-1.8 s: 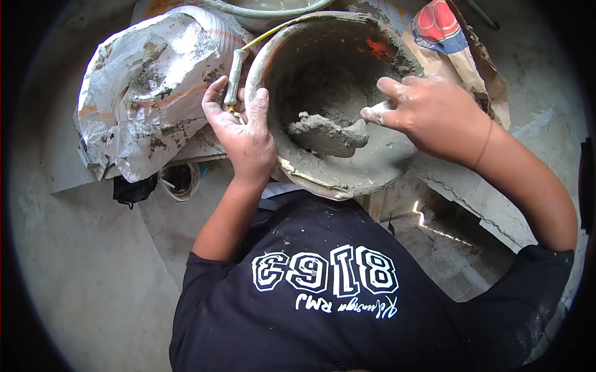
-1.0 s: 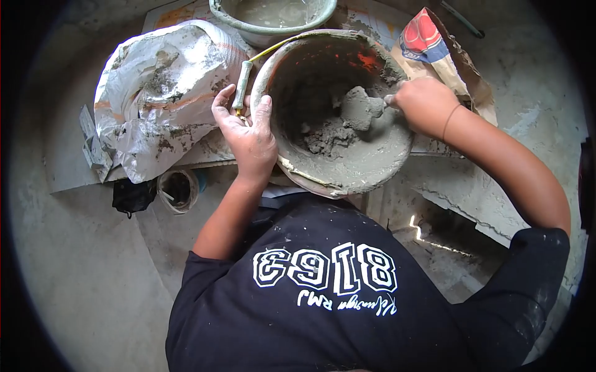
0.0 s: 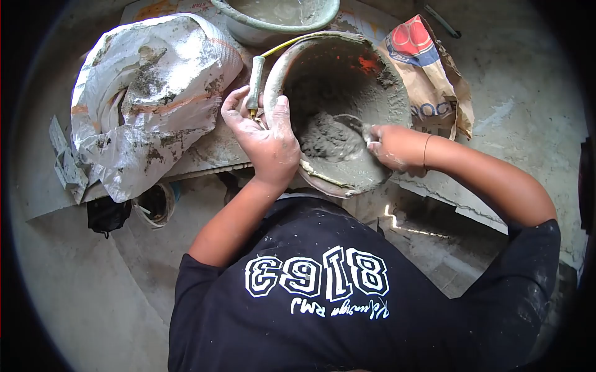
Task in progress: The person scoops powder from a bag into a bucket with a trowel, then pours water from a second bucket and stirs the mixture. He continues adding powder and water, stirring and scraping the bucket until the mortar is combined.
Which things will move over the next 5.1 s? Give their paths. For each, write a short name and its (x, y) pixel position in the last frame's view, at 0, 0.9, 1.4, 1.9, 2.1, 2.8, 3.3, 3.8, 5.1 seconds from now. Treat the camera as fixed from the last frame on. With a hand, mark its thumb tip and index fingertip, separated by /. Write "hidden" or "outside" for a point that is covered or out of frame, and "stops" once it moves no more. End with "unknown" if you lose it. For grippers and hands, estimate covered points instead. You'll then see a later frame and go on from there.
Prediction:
trowel with pale handle: (356, 127) (346, 88) (383, 128) (341, 110) (355, 138) (343, 147) (353, 91) (335, 125) (362, 133)
left hand: (285, 97)/(246, 86) (281, 98)/(245, 86) (281, 98)/(243, 87) (282, 97)/(245, 85) (283, 98)/(246, 87) (283, 94)/(252, 79) (281, 91)/(253, 73) stops
right hand: (372, 143)/(374, 144) (355, 123)/(359, 112) (420, 143)/(417, 136) (364, 143)/(363, 141) (396, 154)/(395, 154) (375, 166)/(372, 165) (366, 131)/(365, 120) (373, 149)/(372, 147) (408, 156)/(396, 144)

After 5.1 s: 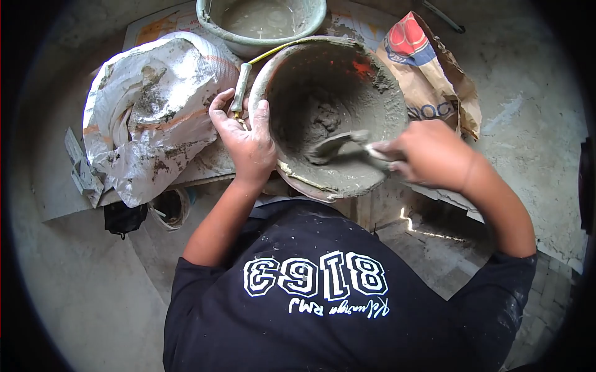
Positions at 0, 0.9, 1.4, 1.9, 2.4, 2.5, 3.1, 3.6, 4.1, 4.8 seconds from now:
mortar-coated orange bucket: (328, 117) (329, 118) (315, 116) (319, 116) (326, 117) (323, 117) (305, 123) (324, 120) (346, 126) (343, 129)
trowel with pale handle: (350, 140) (355, 126) (343, 142) (332, 102) (337, 87) (333, 85) (337, 156) (329, 157) (344, 124) (389, 124)
left hand: (266, 102)/(235, 90) (265, 103)/(236, 93) (265, 104)/(238, 93) (266, 105)/(238, 92) (265, 105)/(237, 94) (265, 106)/(237, 94) (273, 108)/(245, 93) (276, 106)/(251, 89) stops
right hand: (397, 163)/(386, 151) (397, 162)/(386, 142) (363, 172)/(360, 156) (374, 143)/(369, 119) (364, 110)/(364, 107) (357, 111)/(359, 111) (362, 172)/(364, 162) (357, 162)/(345, 163) (390, 131)/(374, 132) (413, 186)/(416, 152)

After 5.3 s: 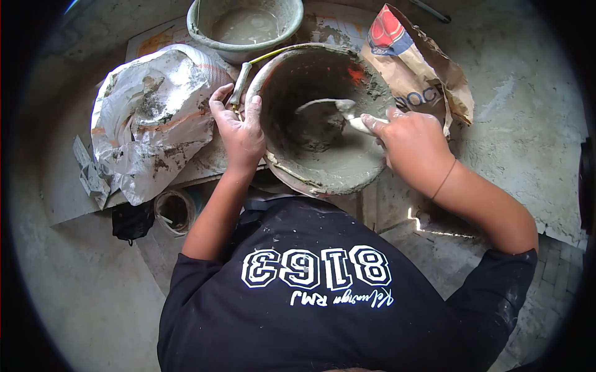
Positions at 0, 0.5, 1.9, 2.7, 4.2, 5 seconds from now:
trowel with pale handle: (339, 106) (357, 92) (325, 139) (310, 137) (335, 145) (348, 149)
right hand: (387, 136)/(383, 129) (389, 117)/(387, 114) (377, 166)/(365, 154) (342, 137)/(348, 128) (360, 149)/(354, 140) (376, 151)/(374, 149)

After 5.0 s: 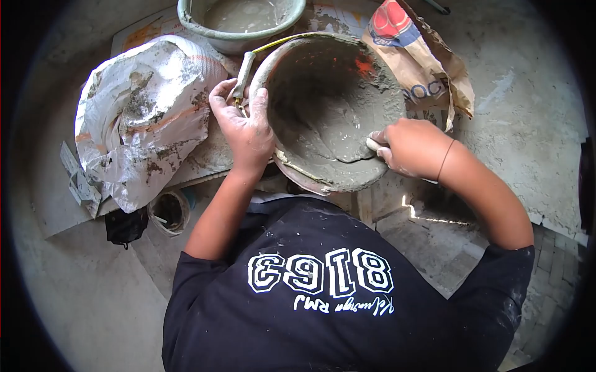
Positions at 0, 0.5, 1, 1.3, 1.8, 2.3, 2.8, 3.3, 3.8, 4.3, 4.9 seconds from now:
mortar-coated orange bucket: (327, 112) (333, 114) (337, 114) (335, 113) (334, 113) (334, 113) (366, 125) (327, 115) (322, 112) (326, 116) (329, 118)
trowel with pale handle: (358, 145) (399, 120) (390, 126) (410, 129) (410, 128) (411, 122) (428, 136) (425, 137) (378, 142) (392, 162) (424, 147)
left hand: (264, 88)/(237, 80) (262, 88)/(235, 80) (262, 88)/(236, 78) (259, 89)/(234, 78) (262, 90)/(234, 79) (266, 99)/(251, 89) (325, 148)/(317, 128) (274, 146)/(266, 145) (266, 147)/(255, 146) (270, 148)/(260, 146) (273, 147)/(264, 145)
right hand: (387, 147)/(384, 145) (443, 169)/(443, 148) (408, 172)/(413, 161) (427, 177)/(431, 163) (427, 178)/(430, 165) (422, 172)/(418, 159) (437, 169)/(420, 170) (419, 178)/(425, 167) (387, 171)/(389, 160) (394, 190)/(396, 180) (430, 182)/(415, 172)

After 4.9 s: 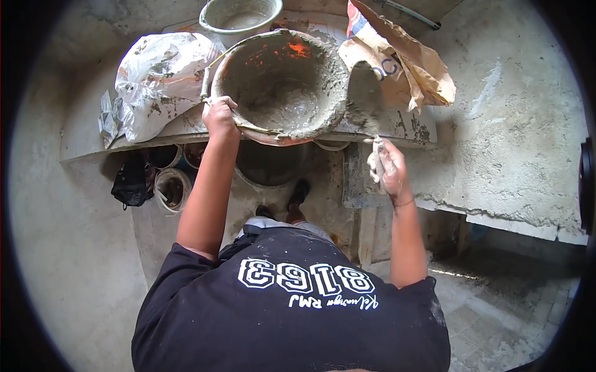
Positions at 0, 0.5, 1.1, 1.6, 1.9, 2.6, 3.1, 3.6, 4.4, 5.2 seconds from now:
trowel with pale handle: (368, 112) (349, 135) (368, 112) (321, 68) (268, 99) (290, 95) (286, 92) (266, 75) (282, 77) (317, 56)
right hand: (378, 150)/(366, 145) (368, 155)/(366, 170) (386, 152)/(386, 138) (353, 89)/(356, 86) (296, 97)/(307, 92) (329, 88)/(334, 88) (317, 98)/(319, 96) (303, 83)/(301, 80) (333, 86)/(327, 84) (354, 77)/(349, 71)

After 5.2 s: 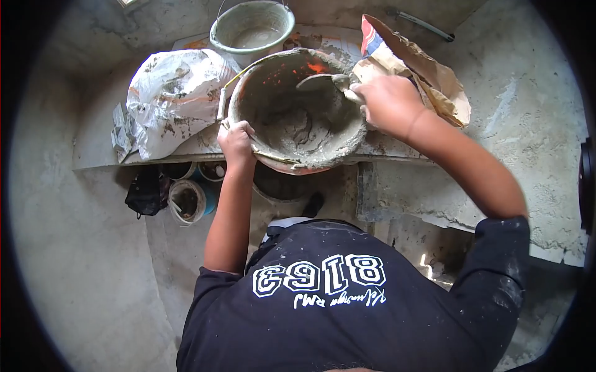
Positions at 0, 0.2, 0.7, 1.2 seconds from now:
mortar-coated orange bucket: (296, 111) (301, 110) (304, 109) (339, 175)
trowel with pale handle: (333, 83) (354, 98) (404, 162) (433, 248)
left hand: (247, 126)/(240, 123) (243, 115)/(230, 109) (227, 96)/(224, 94) (396, 101)/(381, 132)
right hand: (371, 105)/(366, 99) (395, 133)/(381, 120) (420, 215)/(409, 190) (421, 292)/(418, 279)

